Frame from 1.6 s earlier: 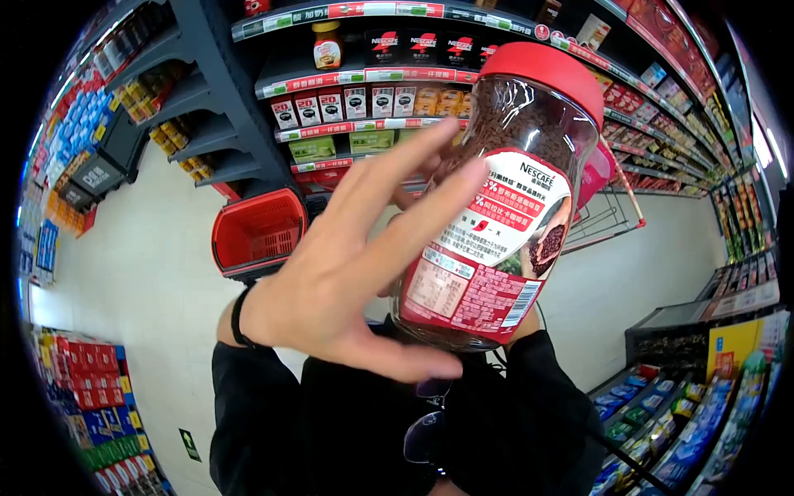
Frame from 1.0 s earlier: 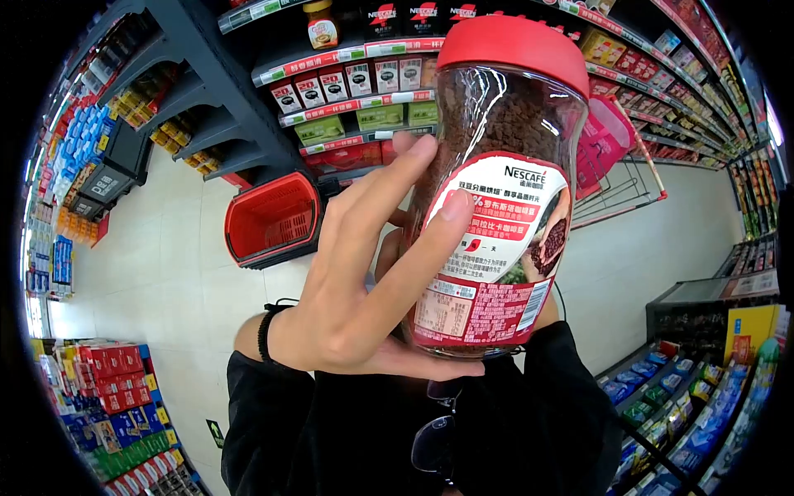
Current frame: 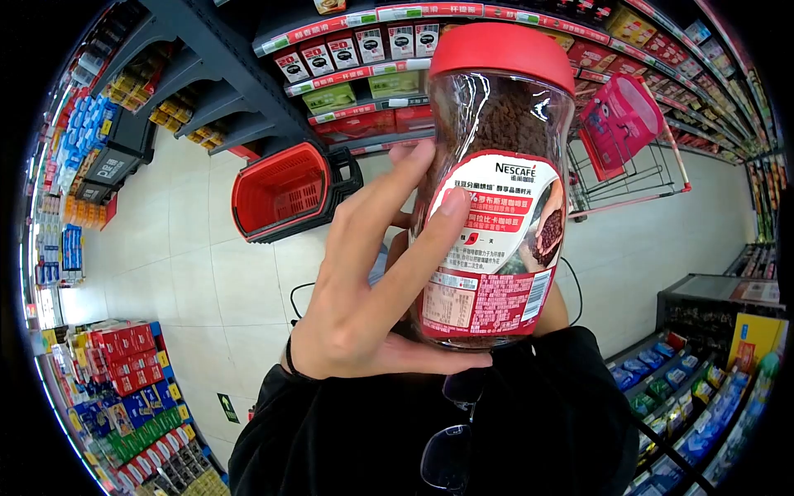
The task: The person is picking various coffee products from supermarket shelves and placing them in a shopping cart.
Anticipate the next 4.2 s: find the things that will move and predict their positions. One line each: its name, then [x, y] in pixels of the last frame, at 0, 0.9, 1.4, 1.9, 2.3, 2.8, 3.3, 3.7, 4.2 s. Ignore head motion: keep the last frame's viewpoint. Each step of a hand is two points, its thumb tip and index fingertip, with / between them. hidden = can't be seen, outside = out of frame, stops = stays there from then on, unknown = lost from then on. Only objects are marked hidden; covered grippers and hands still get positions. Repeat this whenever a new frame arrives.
large red-lidded Nescafe coffee jar: [493, 188] [463, 145] [460, 150] [461, 168] [466, 179] [371, 112] [297, 57] [270, 20] [274, 10]
yellow-lidded Coffee-mate jar: [330, 5] [330, 5] [330, 5] [330, 5] [330, 5] [330, 5] [330, 5] [330, 5] outside
left hand: [477, 355]/[450, 181] [465, 309]/[418, 123] [463, 315]/[416, 132] [462, 331]/[416, 154] [466, 335]/[423, 170] [397, 194]/[326, 114] [296, 56]/[290, 58] [287, 13]/[257, 24] outside
right hand: [553, 208]/[416, 139] [517, 170]/[389, 119] [511, 183]/[381, 126] [509, 213]/[378, 140] [514, 234]/[382, 151] [373, 202]/[420, 62] [305, 83]/[313, 42] [267, 43]/[289, 4] outside

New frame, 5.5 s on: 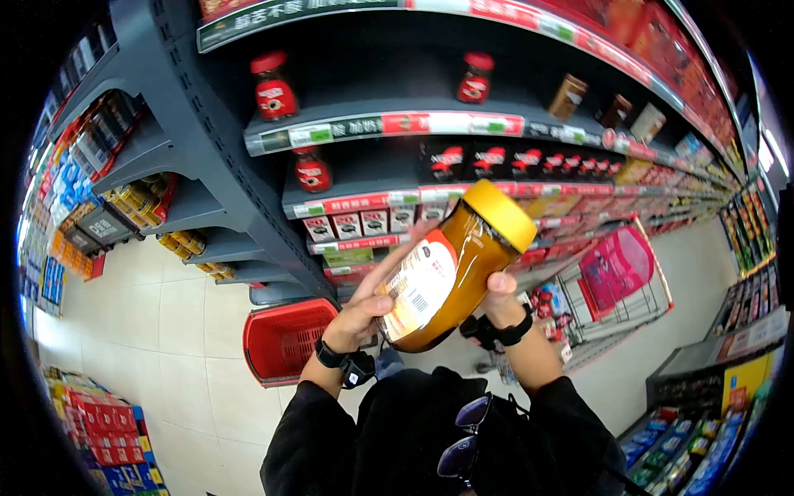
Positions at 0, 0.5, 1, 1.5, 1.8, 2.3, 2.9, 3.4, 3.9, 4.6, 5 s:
yellow-lidded Coffee-mate jar: [449, 269] [575, 365] [600, 422] [589, 430] [582, 418] [558, 335] [486, 220] [421, 189] [430, 177] [438, 183] [391, 213]
left hand: [386, 298]/[413, 240] [564, 442]/[542, 361] [565, 494]/[579, 426] outside/[569, 441] [553, 492]/[558, 423] [538, 428]/[518, 324] [474, 328]/[433, 203] [373, 198]/[446, 213] [355, 214]/[415, 208] [373, 214]/[420, 217] [367, 232]/[372, 225]
right hand: [485, 274]/[441, 221] [619, 376]/[605, 322] [650, 432]/[639, 383] [636, 437]/[622, 389] [633, 422]/[614, 374] [605, 330]/[577, 293] [526, 215]/[519, 181] [486, 151]/[478, 115] [479, 118]/[467, 103] [450, 159]/[490, 115] [379, 206]/[411, 175]

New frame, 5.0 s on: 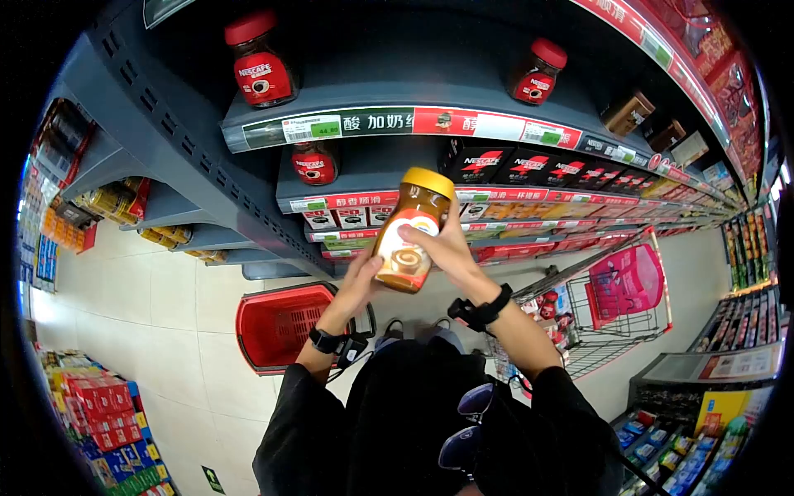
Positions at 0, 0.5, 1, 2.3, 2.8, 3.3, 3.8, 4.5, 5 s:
yellow-lidded Coffee-mate jar: [413, 232] [380, 163] [372, 149] [376, 156] stops
large black Nescafe box: [479, 162] [479, 162] [479, 162] [488, 157] [559, 270] [572, 336] [571, 313] [591, 299] [618, 279]
large black Nescafe box: [527, 166] [527, 166] [527, 166] [527, 166] [527, 166] [527, 166] [527, 166] [526, 157] [509, 167]
left hand: [383, 256]/[386, 238] [400, 197]/[354, 158] [392, 164]/[351, 145] [492, 166]/[472, 124] [530, 284]/[541, 239] [558, 336]/[559, 321] [556, 314]/[558, 304] [532, 163]/[518, 133] [511, 175]/[506, 148]
right hand: [401, 231]/[440, 184] [366, 164]/[406, 125] [362, 157]/[386, 121] [513, 250]/[519, 232] [542, 296]/[588, 251] [578, 332]/[576, 334] [559, 328]/[566, 326] [566, 190]/[580, 163] [537, 195]/[567, 166]

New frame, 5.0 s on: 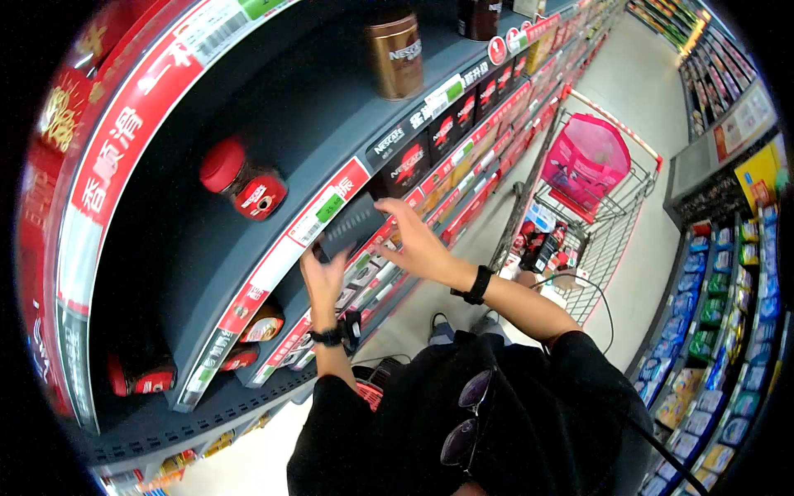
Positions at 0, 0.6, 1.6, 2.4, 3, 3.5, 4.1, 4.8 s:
large black Nescafe box: [349, 228] [545, 251] hidden hidden hidden hidden hidden hidden
large black Nescafe box: [407, 166] [407, 166] [407, 166] [446, 230] [555, 236] [562, 214] [592, 175] [592, 175]
slim black Nescafe box: [443, 133] [443, 133] [443, 133] [443, 133] [443, 133] [443, 133] [443, 133] [487, 163]
left hand: [351, 244]/[323, 228] [532, 262]/[527, 240] [424, 197]/[397, 184] [441, 248]/[415, 212] [539, 257]/[536, 239] [556, 238]/[557, 232] [461, 144]/[425, 127] [490, 164]/[448, 136]
right hand: [384, 246]/[381, 196] [548, 264]/[550, 256] [495, 196]/[487, 174] [468, 244]/[476, 189] [559, 243]/[560, 246] [564, 232]/[567, 236] [526, 149]/[517, 119] [503, 164]/[495, 144]

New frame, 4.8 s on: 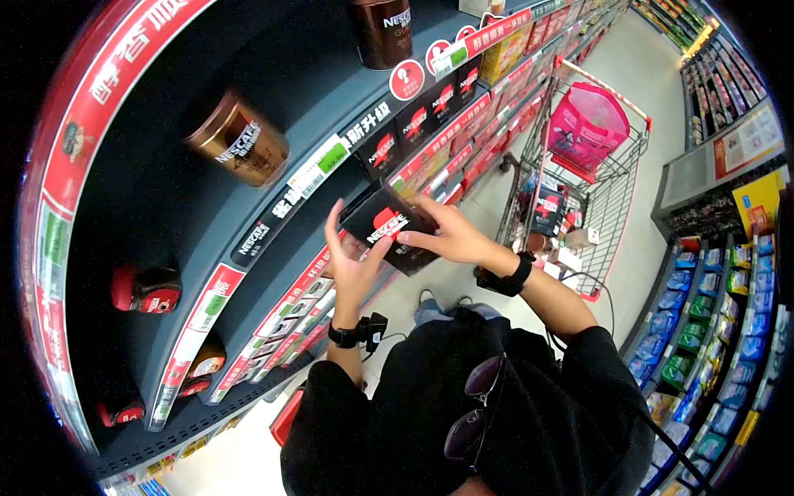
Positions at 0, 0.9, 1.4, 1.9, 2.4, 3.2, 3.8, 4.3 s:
large black Nescafe box: [547, 208] [554, 206] [544, 212] [577, 171] [558, 182] [342, 269] [304, 227] [305, 227]
slim black Nescafe box: [392, 229] [360, 218] [340, 196] [346, 189] [351, 188] [352, 195] [344, 199] [452, 227]
left hand: [388, 238]/[342, 201] [349, 228]/[332, 224] [328, 202]/[311, 205] [331, 195]/[310, 186] [336, 199]/[312, 186] [357, 293]/[325, 277] [301, 244]/[271, 229] [439, 256]/[417, 225]
right hand: [402, 241]/[401, 207] [562, 211]/[570, 192] [547, 208]/[560, 193] [585, 180]/[593, 159] [570, 183]/[577, 160] [371, 244]/[351, 191] [358, 203]/[341, 175] [474, 230]/[467, 198]

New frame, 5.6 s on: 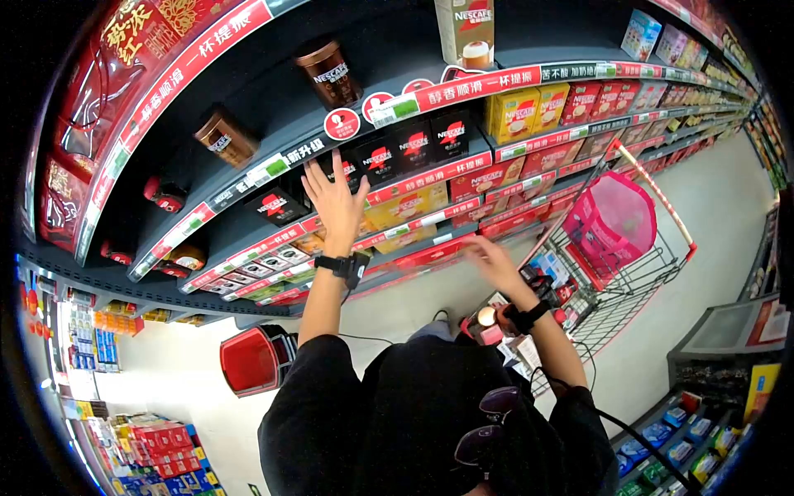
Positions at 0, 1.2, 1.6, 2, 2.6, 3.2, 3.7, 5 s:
slim black Nescafe box: [344, 171] [388, 238] [537, 277] [544, 286] hidden hidden hidden hidden
slim black Nescafe box: [378, 160] [439, 226] [564, 318] [551, 335] hidden hidden hidden hidden
slim black Nescafe box: [416, 146] [416, 146] [416, 146] [416, 146] [416, 146] [404, 156] [528, 242] [610, 313]
red-trimmed wire shopping cart: [577, 273] [577, 273] [577, 273] [577, 273] [577, 273] [577, 273] [577, 273] [613, 264]
left hand: [364, 177]/[335, 150] [397, 242]/[376, 208] [541, 300]/[537, 284] [548, 315]/[546, 304] [467, 193]/[464, 173] [405, 164]/[393, 144] [497, 244]/[498, 219] [561, 278]/[579, 247]
right hand: [470, 256]/[467, 241] [449, 231]/[453, 206] [568, 310]/[581, 314] [563, 335]/[575, 331] [556, 237]/[554, 225] [471, 199]/[470, 168] [531, 248]/[544, 234] [633, 332]/[635, 335]

